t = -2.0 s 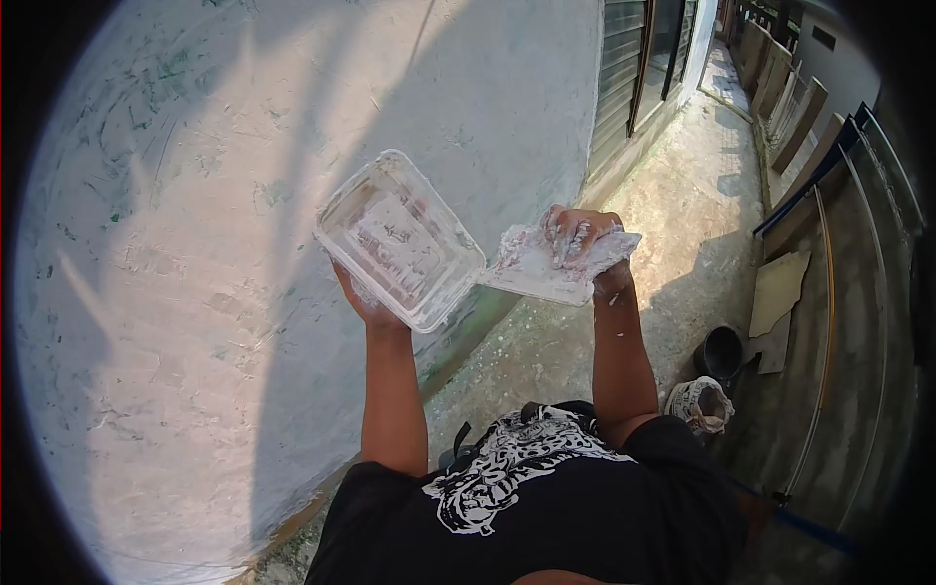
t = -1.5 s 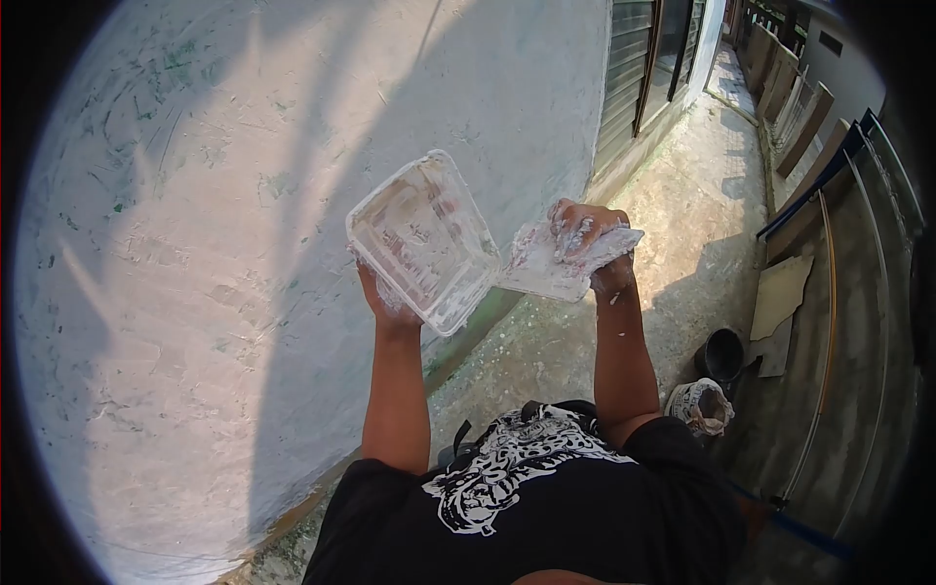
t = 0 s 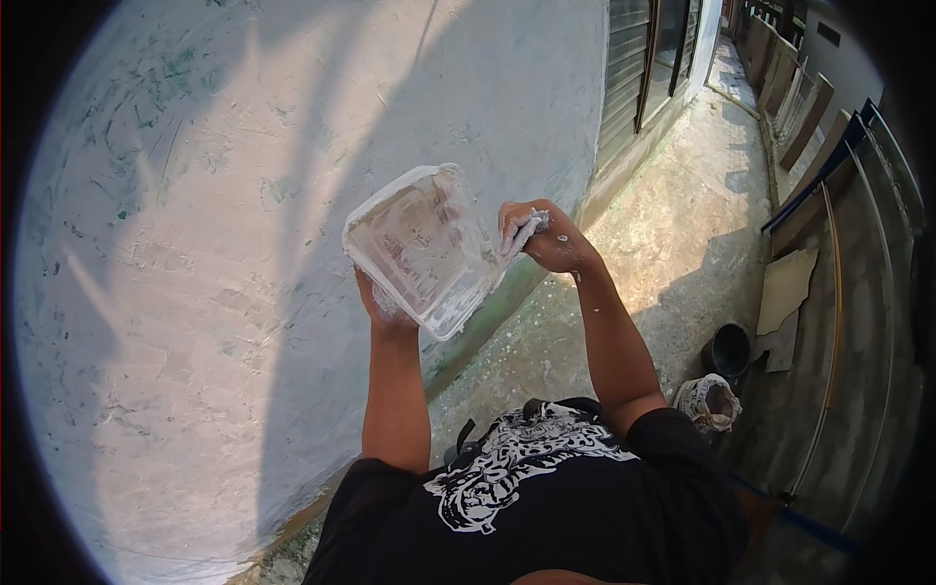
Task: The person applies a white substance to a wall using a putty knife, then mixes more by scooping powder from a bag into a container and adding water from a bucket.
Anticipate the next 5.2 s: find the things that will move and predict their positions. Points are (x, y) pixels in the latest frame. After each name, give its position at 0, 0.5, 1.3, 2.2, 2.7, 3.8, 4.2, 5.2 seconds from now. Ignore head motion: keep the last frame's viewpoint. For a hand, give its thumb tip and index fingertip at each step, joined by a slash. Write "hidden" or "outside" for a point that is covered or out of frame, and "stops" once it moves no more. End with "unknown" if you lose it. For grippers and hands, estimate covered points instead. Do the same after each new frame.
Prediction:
clear plastic container: (424, 249) (413, 242) (417, 236) (410, 227) (424, 227) (404, 220) (419, 225) (471, 291)
putty-covered red scraper: (515, 240) (520, 251) (547, 218) (514, 240) (507, 204) (461, 223) (468, 243) (542, 318)
left hand: (342, 255)/(393, 205) (340, 249)/(382, 200) (370, 238)/(395, 206) (360, 241)/(383, 203) (370, 222)/(405, 193) (353, 223)/(390, 183) (372, 224)/(391, 186) (448, 281)/(451, 269)
right hand: (510, 247)/(510, 248) (522, 255)/(517, 254) (560, 237)/(566, 205) (523, 247)/(530, 216) (544, 217)/(532, 179) (492, 240)/(491, 208) (490, 248)/(464, 219) (550, 316)/(547, 314)

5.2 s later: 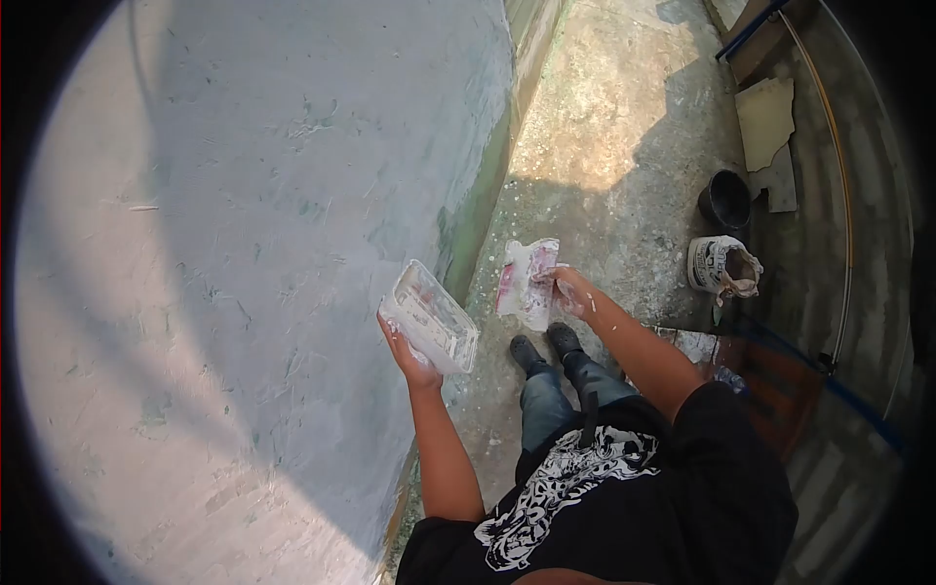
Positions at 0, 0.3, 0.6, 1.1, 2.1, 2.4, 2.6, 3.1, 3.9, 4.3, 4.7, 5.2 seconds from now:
clear plastic container: (430, 316) (442, 298) (454, 258) (487, 195) (488, 154) (488, 142) (483, 147) (484, 155) (461, 145) (466, 158) stops
putty-covered red scraper: (528, 282) (511, 256) (522, 229) (512, 154) (493, 129) (512, 123) (489, 130) (506, 114) (472, 146) (489, 121) (478, 141) (483, 145)
left hand: (397, 325)/(393, 296) (410, 299)/(412, 279) (414, 243)/(435, 229) (461, 180)/(470, 179) unknown
right hand: (536, 277)/(531, 275) (517, 260)/(513, 259) (530, 223)/(526, 223) (516, 156)/(516, 157) (496, 141)/(493, 131) (514, 133)/(507, 122) (487, 142)/(485, 131) (509, 122)/(505, 113) (481, 162)/(472, 144) (494, 131)/(493, 124) (486, 151)/(473, 139) (496, 157)/(483, 141)

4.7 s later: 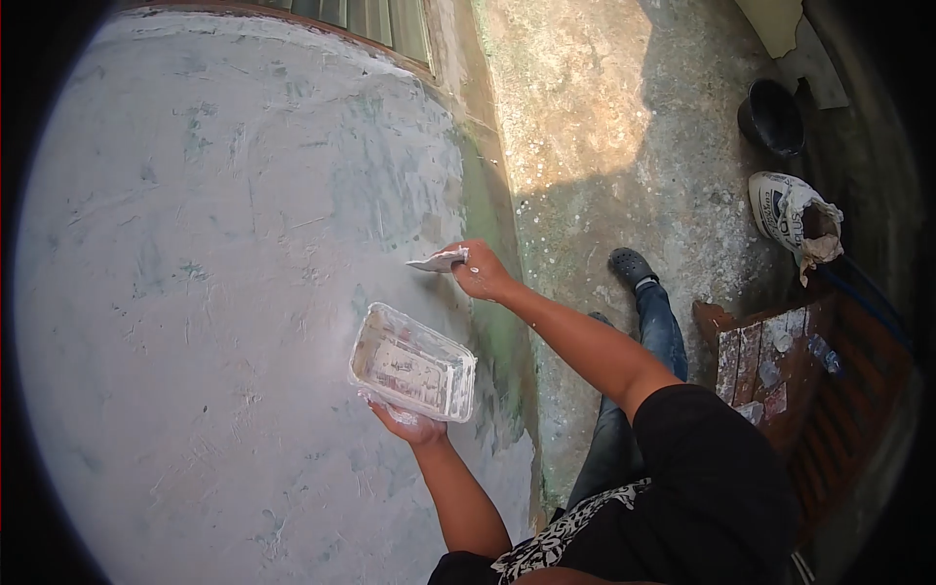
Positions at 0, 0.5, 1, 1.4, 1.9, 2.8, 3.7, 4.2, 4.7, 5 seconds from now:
clear plastic container: (412, 363) (419, 361) (399, 379) (388, 407) (369, 437) (177, 544) (169, 541) (176, 563) (202, 559) outside
putty-covered red scraper: (439, 262) (449, 260) (431, 319) (414, 296) (398, 275) (221, 509) outside (171, 538) hidden (242, 565)
left hand: (362, 396)/(373, 345) (368, 392)/(379, 343) (353, 422)/(359, 365) (343, 452)/(343, 393) (333, 488)/(319, 425) (186, 569)/(138, 515) (180, 559)/(128, 505) (183, 567)/(133, 535) (169, 562)/(135, 501) outside/(129, 530)
right hand: (455, 271)/(431, 263) (474, 267)/(445, 256) (456, 316)/(428, 311) (438, 318)/(407, 302) (417, 297)/(400, 275) (231, 532)/(193, 482) unknown

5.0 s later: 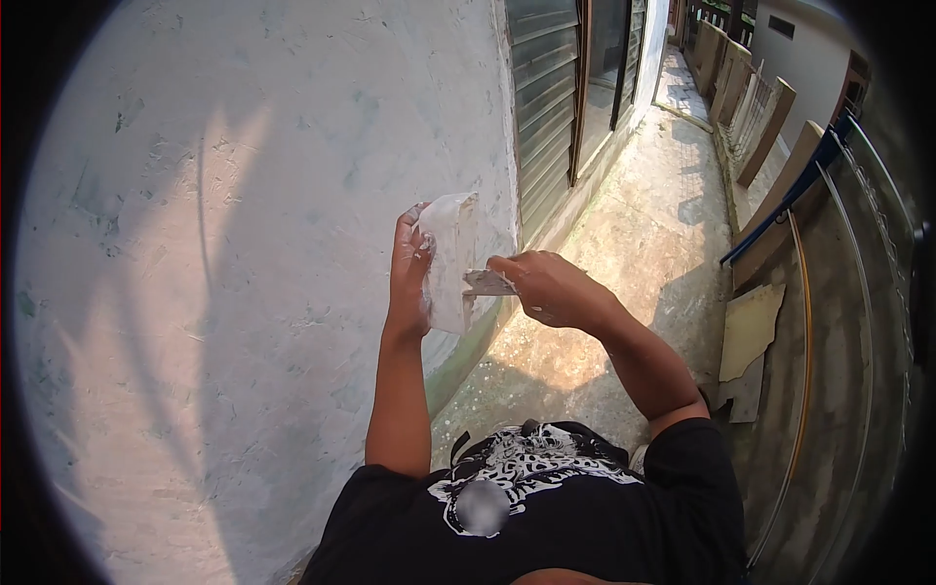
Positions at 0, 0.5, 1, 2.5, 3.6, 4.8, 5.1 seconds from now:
clear plastic container: (448, 263) (371, 264) (283, 296) hidden (315, 286) (322, 296) (332, 309)
putty-covered red scraper: (490, 284) (475, 211) (410, 140) (444, 129) (420, 108) (390, 208) (431, 216)
left hand: (422, 234)/(429, 205) (317, 269)/(338, 229) (237, 332)/(244, 276) unknown
right hand: (519, 295)/(504, 273) (496, 195)/(485, 173) (420, 144)/(411, 128) (444, 144)/(444, 121) (430, 137)/(403, 112) (411, 222)/(387, 205) (447, 222)/(431, 193)

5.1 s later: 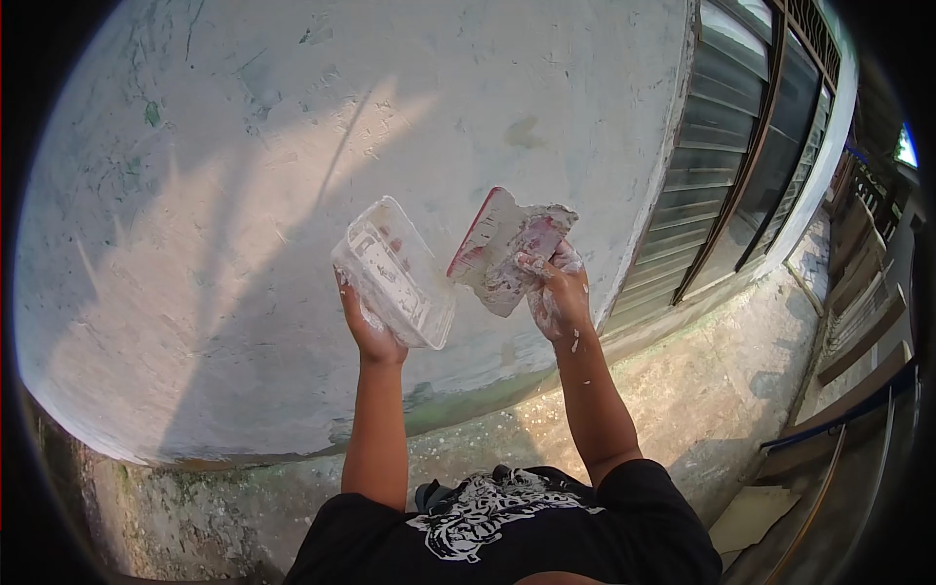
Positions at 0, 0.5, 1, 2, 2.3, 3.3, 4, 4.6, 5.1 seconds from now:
clear plastic container: (393, 273) (387, 285) (364, 301) (411, 306) (426, 299) (387, 318) (400, 336) (416, 331) (360, 309)
putty-covered red scraper: (509, 250) (467, 294) (443, 302) (495, 291) (507, 282) (463, 302) (473, 307) (481, 300) (464, 308)
left hand: (339, 277)/(362, 235) (344, 285)/(348, 250) (310, 303)/(334, 264) (372, 320)/(377, 259) (398, 323)/(387, 258) (293, 360)/(329, 292) (348, 377)/(354, 288) (391, 374)/(366, 279) (291, 315)/(324, 264)
right hand: (518, 262)/(520, 232) (463, 317)/(460, 291) (463, 322)/(444, 302) (504, 263)/(499, 262) (540, 244)/(497, 244) (469, 282)/(459, 282) (490, 273)/(467, 285) (503, 264)/(472, 263) (478, 269)/(478, 282)

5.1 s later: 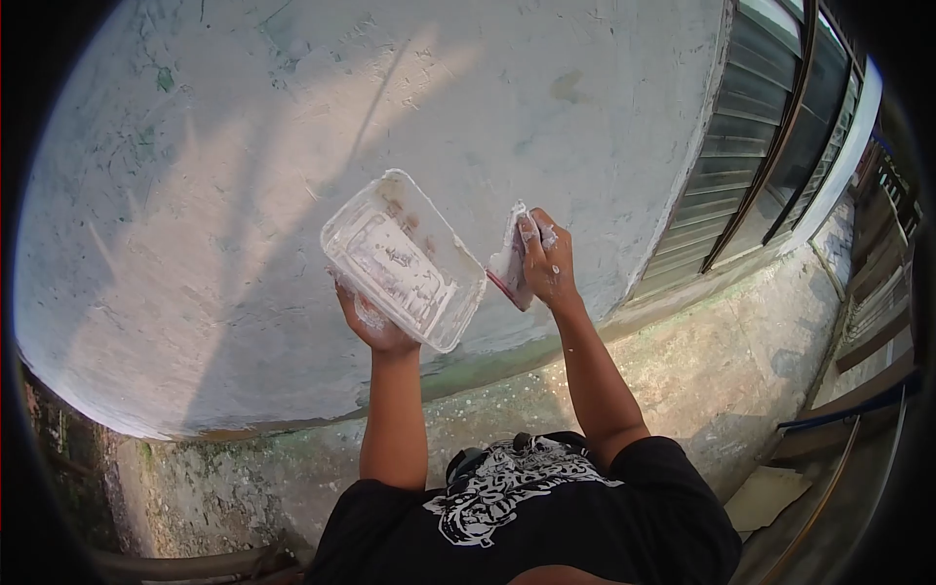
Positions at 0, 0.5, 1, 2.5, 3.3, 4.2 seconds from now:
clear plastic container: (404, 260) (392, 277) (342, 300) (367, 296) (340, 311) (354, 306)
putty-covered red scraper: (510, 260) (502, 233) (403, 297) (403, 266) (378, 281) (378, 281)
left hand: (329, 270)/(364, 214) (337, 257)/(381, 225) (294, 293)/(326, 233) (314, 287)/(343, 234) (292, 293)/(328, 238) (303, 287)/(331, 234)
right hand: (526, 220)/(525, 234) (528, 205)/(526, 187) (415, 279)/(406, 262) (414, 287)/(423, 226) (387, 294)/(395, 239) (380, 291)/(385, 253)

